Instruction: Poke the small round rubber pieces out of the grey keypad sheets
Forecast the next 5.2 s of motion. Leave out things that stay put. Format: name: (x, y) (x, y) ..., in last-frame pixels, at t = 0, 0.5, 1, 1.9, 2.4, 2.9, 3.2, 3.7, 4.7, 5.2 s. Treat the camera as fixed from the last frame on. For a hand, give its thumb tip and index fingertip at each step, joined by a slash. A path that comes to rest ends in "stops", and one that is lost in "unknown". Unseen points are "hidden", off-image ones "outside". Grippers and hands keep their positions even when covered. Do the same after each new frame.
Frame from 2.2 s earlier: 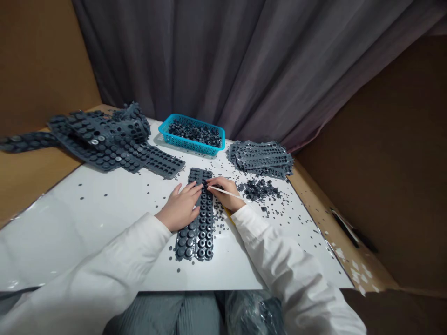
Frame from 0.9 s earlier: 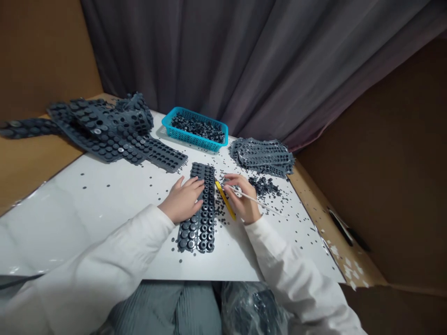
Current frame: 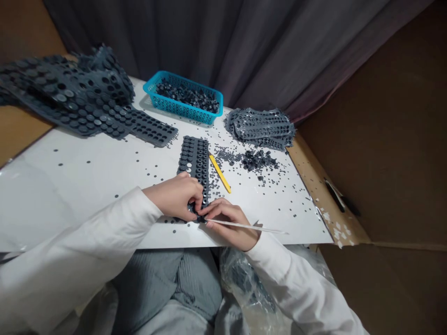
thin white poking stick: (243, 226) (247, 225) (244, 227) (242, 241) (243, 240) (245, 230) (245, 235) (244, 237) (224, 149) (222, 154)
left hand: (195, 215)/(196, 213) (195, 219)/(193, 216) (195, 216)/(195, 217) (195, 214)/(193, 218) (195, 216)/(193, 218) (195, 215)/(193, 218) (195, 215)/(194, 218) (195, 215)/(194, 218) (197, 152)/(198, 148) (197, 152)/(198, 148)
right hand: (207, 225)/(207, 224) (208, 225)/(209, 223) (207, 227)/(208, 224) (205, 227)/(204, 228) (208, 221)/(205, 222) (206, 226)/(206, 224) (206, 228)/(205, 226) (205, 227)/(204, 227) (204, 149)/(204, 150) (203, 150)/(202, 150)

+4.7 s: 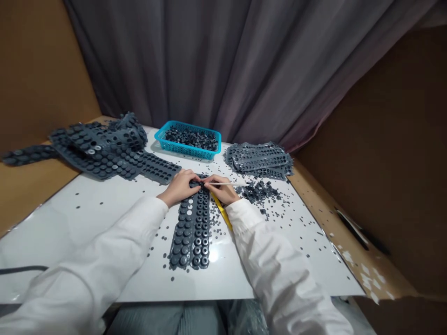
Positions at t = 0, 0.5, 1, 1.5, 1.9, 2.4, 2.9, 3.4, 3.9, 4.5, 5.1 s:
thin white poking stick: (223, 184) (222, 188) (222, 196) (224, 182) (225, 190) (224, 186) (224, 177) (223, 178) (225, 185) (246, 181) (233, 288)
left hand: (199, 187)/(200, 183) (199, 187)/(200, 183) (199, 186)/(199, 183) (199, 187)/(199, 180) (200, 187)/(201, 180) (200, 187)/(200, 182) (200, 186)/(201, 180) (200, 187)/(201, 180) (200, 186)/(200, 180) (191, 179)/(189, 180) (175, 296)/(184, 269)
right hand: (204, 185)/(204, 185) (204, 185)/(203, 185) (204, 181)/(202, 184) (205, 181)/(205, 182) (204, 180)/(202, 182) (207, 175)/(206, 176) (204, 177)/(205, 178) (205, 177)/(205, 178) (209, 173)/(207, 173) (224, 177)/(223, 179) (193, 282)/(190, 278)

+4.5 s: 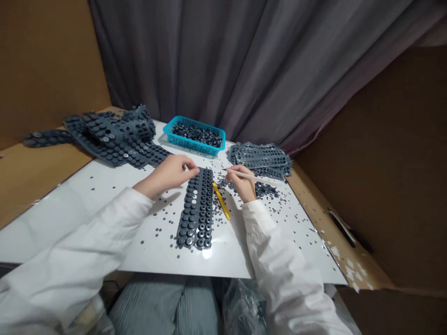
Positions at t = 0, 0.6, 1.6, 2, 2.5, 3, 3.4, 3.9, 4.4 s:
thin white poking stick: (248, 176) (232, 265) (233, 259) (231, 258) (231, 269) (231, 267) (232, 268) (232, 267) (232, 260)
left hand: (198, 171)/(196, 172) (180, 271)/(188, 250) (179, 273)/(190, 252) (179, 274)/(191, 249) (178, 274)/(190, 250) (179, 273)/(190, 250) (180, 272)/(190, 250) (180, 273)/(190, 251) (178, 272)/(190, 247)
right hand: (228, 171)/(227, 174) (198, 258)/(195, 255) (197, 249)/(196, 247) (197, 258)/(195, 253) (196, 256)/(193, 254) (195, 257)/(195, 256) (197, 255)/(194, 256) (197, 246)/(195, 248) (197, 259)/(195, 254)

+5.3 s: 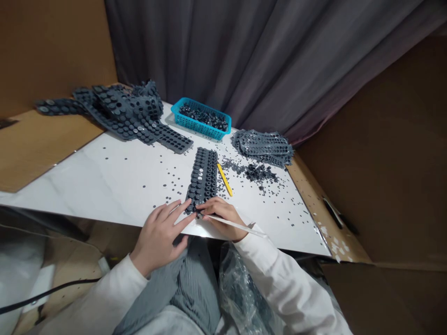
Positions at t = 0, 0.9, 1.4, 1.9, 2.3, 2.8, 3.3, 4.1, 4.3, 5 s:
thin white poking stick: (236, 225) (238, 215) (234, 224) (235, 213) (234, 224) (237, 209) (234, 223) (236, 206) (236, 206) (230, 220)
right hand: (205, 218)/(203, 218) (208, 208)/(207, 207) (204, 210)/(200, 210) (205, 210)/(202, 209) (203, 207)/(199, 208) (207, 208)/(204, 206) (204, 208)/(200, 209) (207, 202)/(204, 202) (206, 202)/(203, 202) (205, 196)/(200, 198)

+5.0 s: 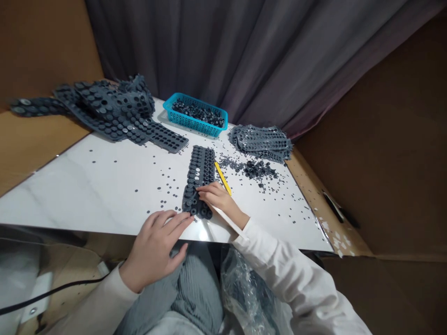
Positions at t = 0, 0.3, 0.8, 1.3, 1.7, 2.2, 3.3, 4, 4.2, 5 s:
thin white poking stick: (230, 221) (235, 198) (232, 204) (228, 210) (236, 197) (234, 197) (230, 219) (238, 196) (239, 197) (236, 203)
left hand: (183, 240)/(195, 219) (184, 239)/(195, 219) (183, 238)/(195, 219) (182, 239)/(194, 219) (184, 228)/(192, 214) (192, 192)/(194, 191) (193, 189)/(192, 193) (192, 190)/(193, 191) (191, 191)/(193, 191) (192, 196)/(193, 198)
right hand: (202, 198)/(198, 200) (208, 190)/(206, 191) (203, 197)/(200, 198) (207, 186)/(202, 186) (206, 192)/(206, 193) (203, 195)/(203, 195) (200, 199)/(196, 199) (208, 188)/(206, 189) (207, 193)/(206, 195) (204, 201)/(202, 201)

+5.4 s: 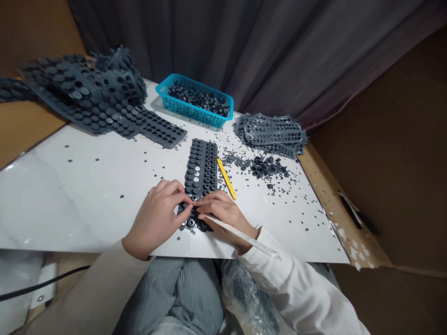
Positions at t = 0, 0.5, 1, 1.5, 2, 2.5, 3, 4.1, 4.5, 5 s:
thin white poking stick: (243, 235) (245, 220) (241, 228) (238, 242) (249, 211) (242, 211) (239, 221) (238, 209) (236, 215) (238, 206)
left hand: (189, 202)/(190, 206) (189, 202)/(190, 205) (189, 202)/(190, 206) (189, 202)/(189, 207) (185, 198)/(188, 197) (189, 198)/(193, 195) (190, 197)/(192, 199) stops
right hand: (199, 216)/(198, 215) (203, 213)/(201, 212) (200, 215)/(197, 214) (199, 214)/(196, 214) (208, 202)/(207, 203) (201, 205)/(200, 205) (201, 208)/(198, 206) (202, 199)/(199, 199) (203, 191)/(199, 191) (202, 198)/(199, 198)

